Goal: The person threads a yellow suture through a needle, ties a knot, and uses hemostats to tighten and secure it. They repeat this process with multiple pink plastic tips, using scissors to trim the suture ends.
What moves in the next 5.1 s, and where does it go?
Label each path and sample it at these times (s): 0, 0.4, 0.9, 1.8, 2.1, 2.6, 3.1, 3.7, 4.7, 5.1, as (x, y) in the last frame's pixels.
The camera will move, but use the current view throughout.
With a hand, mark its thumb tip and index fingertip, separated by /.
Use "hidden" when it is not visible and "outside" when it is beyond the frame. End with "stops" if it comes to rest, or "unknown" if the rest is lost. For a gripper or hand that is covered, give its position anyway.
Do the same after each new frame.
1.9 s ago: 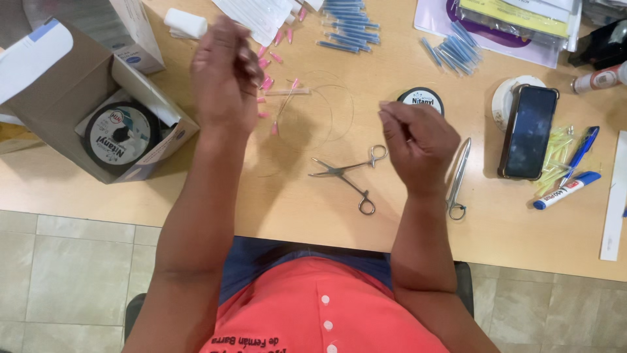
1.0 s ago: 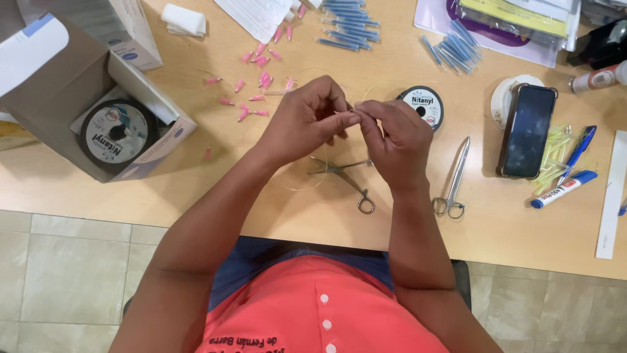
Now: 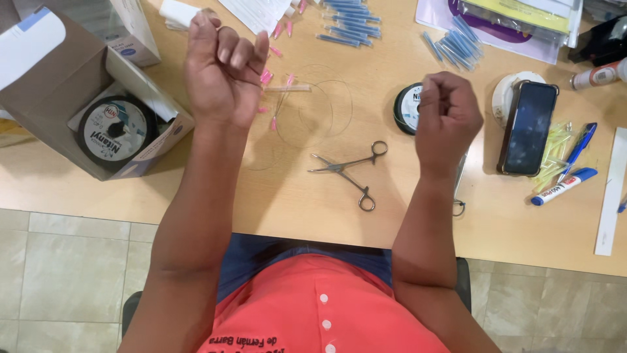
steel scissors: (459, 180) (459, 180) (459, 180) (459, 180) (459, 180) (459, 180) (476, 188) (472, 194) (457, 183) (444, 185)
yellow suture thread: (318, 49) (356, 107) (336, 61) (381, 102) (370, 97) (365, 101) (390, 138) (388, 131) (339, 74) (325, 67)
left hand: (202, 17)/(215, 30) (360, 112)/(360, 100) (258, 41)/(255, 69) (378, 97)/(368, 50) (369, 97)/(371, 88) (358, 97)/(358, 94) (385, 139)/(387, 138) (381, 133)/(382, 133) (308, 47)/(303, 56) (301, 49)/(299, 47)
right hand: (430, 80)/(428, 81) (361, 103)/(363, 106) (419, 89)/(415, 86) (394, 95)/(390, 97) (371, 94)/(373, 98) (436, 169)/(449, 158) (448, 207)/(473, 198) (427, 213)/(426, 201) (420, 206)/(437, 201) (427, 215)/(459, 199)

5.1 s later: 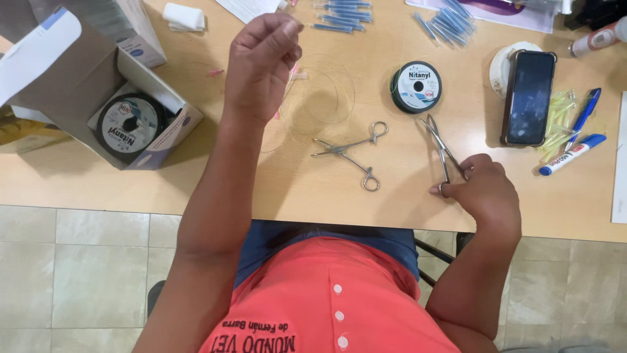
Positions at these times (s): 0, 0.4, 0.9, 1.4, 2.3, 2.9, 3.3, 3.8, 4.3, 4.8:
steel scissors: (444, 153) (432, 135) stops
needle with pink hub: (293, 78) hidden hidden hidden hidden hidden hidden (285, 43) (325, 73) (294, 40)
yellow suture thread: (318, 44) (353, 98) (337, 65) (348, 68) (345, 75) (344, 74) (340, 71) (342, 70) (338, 72) (353, 65)
left hand: (294, 29)/(292, 27) (359, 88)/(362, 81) (329, 63)/(339, 56) (344, 66)/(350, 65) (330, 55)/(327, 56) (325, 56)/(323, 57) (290, 69)/(286, 71) (283, 55)/(288, 44) (329, 72)/(328, 73) (297, 32)/(292, 26)
right hand: (432, 189)/(464, 172) (383, 122)/(403, 86) (333, 64)/(336, 61) (344, 69)/(345, 58) (354, 63)/(354, 65) (357, 64)/(356, 64) (364, 58)/(360, 59) (389, 46)/(387, 48) (345, 69)/(344, 72) (363, 60)/(362, 62)

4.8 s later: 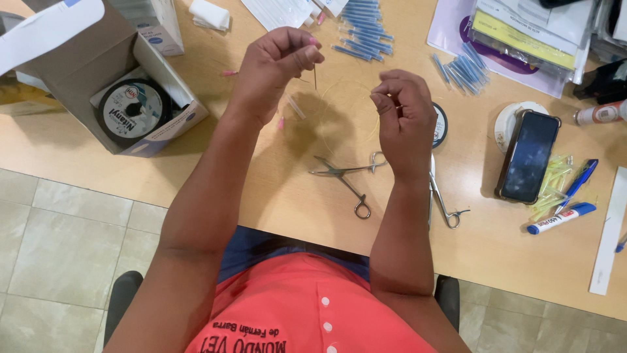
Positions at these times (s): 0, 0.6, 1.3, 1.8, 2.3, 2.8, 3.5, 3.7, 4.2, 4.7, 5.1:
black Nitanyl thread spool: (439, 125) (439, 125) (439, 125) (439, 125) (439, 125) (439, 125) (439, 125) (433, 132) (552, 159) (425, 190) (405, 126)
needle with pink hub: (315, 61) (350, 99) (255, 21) (341, 84) (330, 68) (312, 74) (286, 83) stops
yellow suture thread: (367, 95) (354, 101) (375, 61) (353, 94) (390, 74) (376, 98) (391, 122) (391, 122) (391, 122) (376, 114) (364, 107)
left hand: (318, 52)/(315, 46) (346, 95)/(352, 99) (254, 19)/(258, 28) (333, 77)/(337, 85) (316, 62)/(329, 68) (292, 65)/(292, 68) (362, 103)/(351, 100) (359, 151)/(352, 142) (340, 131)/(332, 139) (372, 133)/(375, 82) (358, 114)/(357, 103)
right hand: (378, 92)/(376, 93) (360, 104)/(356, 101) (511, 104)/(504, 109) (367, 106)/(388, 76) (454, 81)/(452, 82) (403, 123)/(400, 112) (441, 124)/(469, 128) (420, 130)/(443, 133) (570, 125)/(580, 134) (393, 126)/(457, 102) (405, 126)/(453, 100)

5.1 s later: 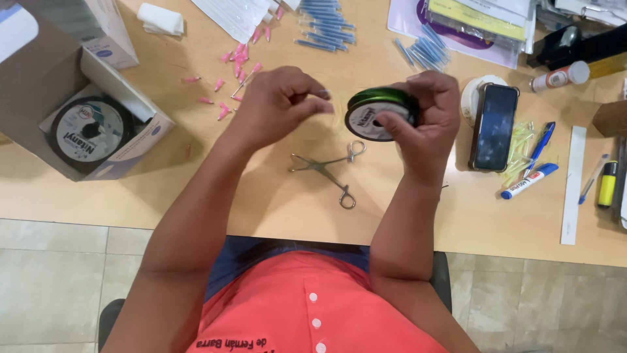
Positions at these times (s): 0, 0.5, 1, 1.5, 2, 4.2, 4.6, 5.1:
black Nitanyl thread spool: (381, 114) (464, 113) (479, 153) (462, 179) (442, 175) (394, 119) stops
yellow suture thread: (335, 98) (350, 72) (349, 72) (338, 83) (394, 127) (355, 106) (345, 93) (321, 83)
left hand: (330, 106)/(328, 95) (297, 53)/(298, 52) (226, 12)/(247, 22) (207, 8)/(223, 9) (339, 99)/(314, 30) (265, 23)/(248, 56) (343, 78)/(341, 88) (281, 47)/(288, 62)
right hand: (378, 112)/(420, 81) (481, 104)/(505, 92) (512, 150)/(513, 118) (489, 177)/(481, 149) (468, 170)/(460, 143) (408, 86)/(411, 78) (334, 106)/(343, 74) (350, 106)/(346, 102)

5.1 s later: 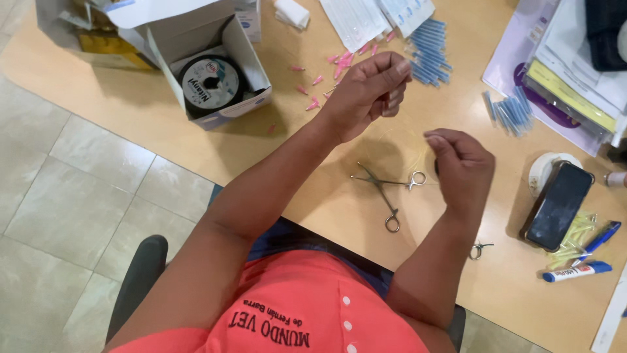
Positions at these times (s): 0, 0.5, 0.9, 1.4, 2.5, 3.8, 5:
needle with pink hub: (358, 85) (358, 85) (358, 85) (358, 85) (358, 85) (358, 85) (389, 69)
yellow suture thread: (419, 108) (442, 81) (443, 87) (461, 110) (410, 134) (397, 125) (418, 126)
left hand: (406, 65)/(403, 80) (372, 28)/(371, 47) (350, 16)/(331, 37) (379, 99)/(361, 95) (408, 130)/(397, 141) (333, 70)/(339, 75) (362, 66)/(371, 60)
right hand: (434, 137)/(432, 132) (525, 138)/(517, 140) (550, 150)/(544, 151) (567, 155)/(555, 156) (411, 138)/(414, 132) (409, 128)/(407, 133) (422, 127)/(422, 130)

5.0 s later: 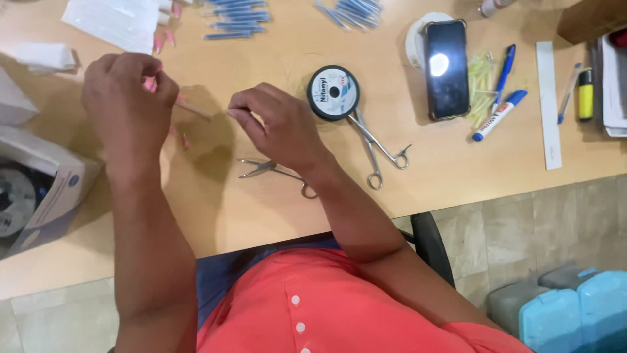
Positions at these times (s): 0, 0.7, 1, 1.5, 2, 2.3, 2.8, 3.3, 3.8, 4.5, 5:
needle with pink hub: (154, 75) (201, 79) (178, 79) (164, 87) (157, 91) (133, 94) (118, 94) stops
yellow suture thread: (227, 110) (236, 91) (233, 95) (226, 99) (227, 99) (229, 103) (229, 99) stops
left hand: (152, 77)/(155, 66) (185, 66)/(183, 68) (187, 69)/(185, 70) (196, 72)/(191, 74) (192, 71)/(188, 74) (183, 71)/(179, 72) stops
right hand: (232, 107)/(235, 110) (246, 93)/(245, 95) (242, 94)/(243, 98) (233, 100)/(235, 102) (235, 101)/(235, 102) (240, 100)/(241, 105) (244, 103)/(244, 109) (245, 102)/(244, 108) (244, 102)/(244, 109) (249, 104)/(246, 110) (237, 106)/(239, 94)

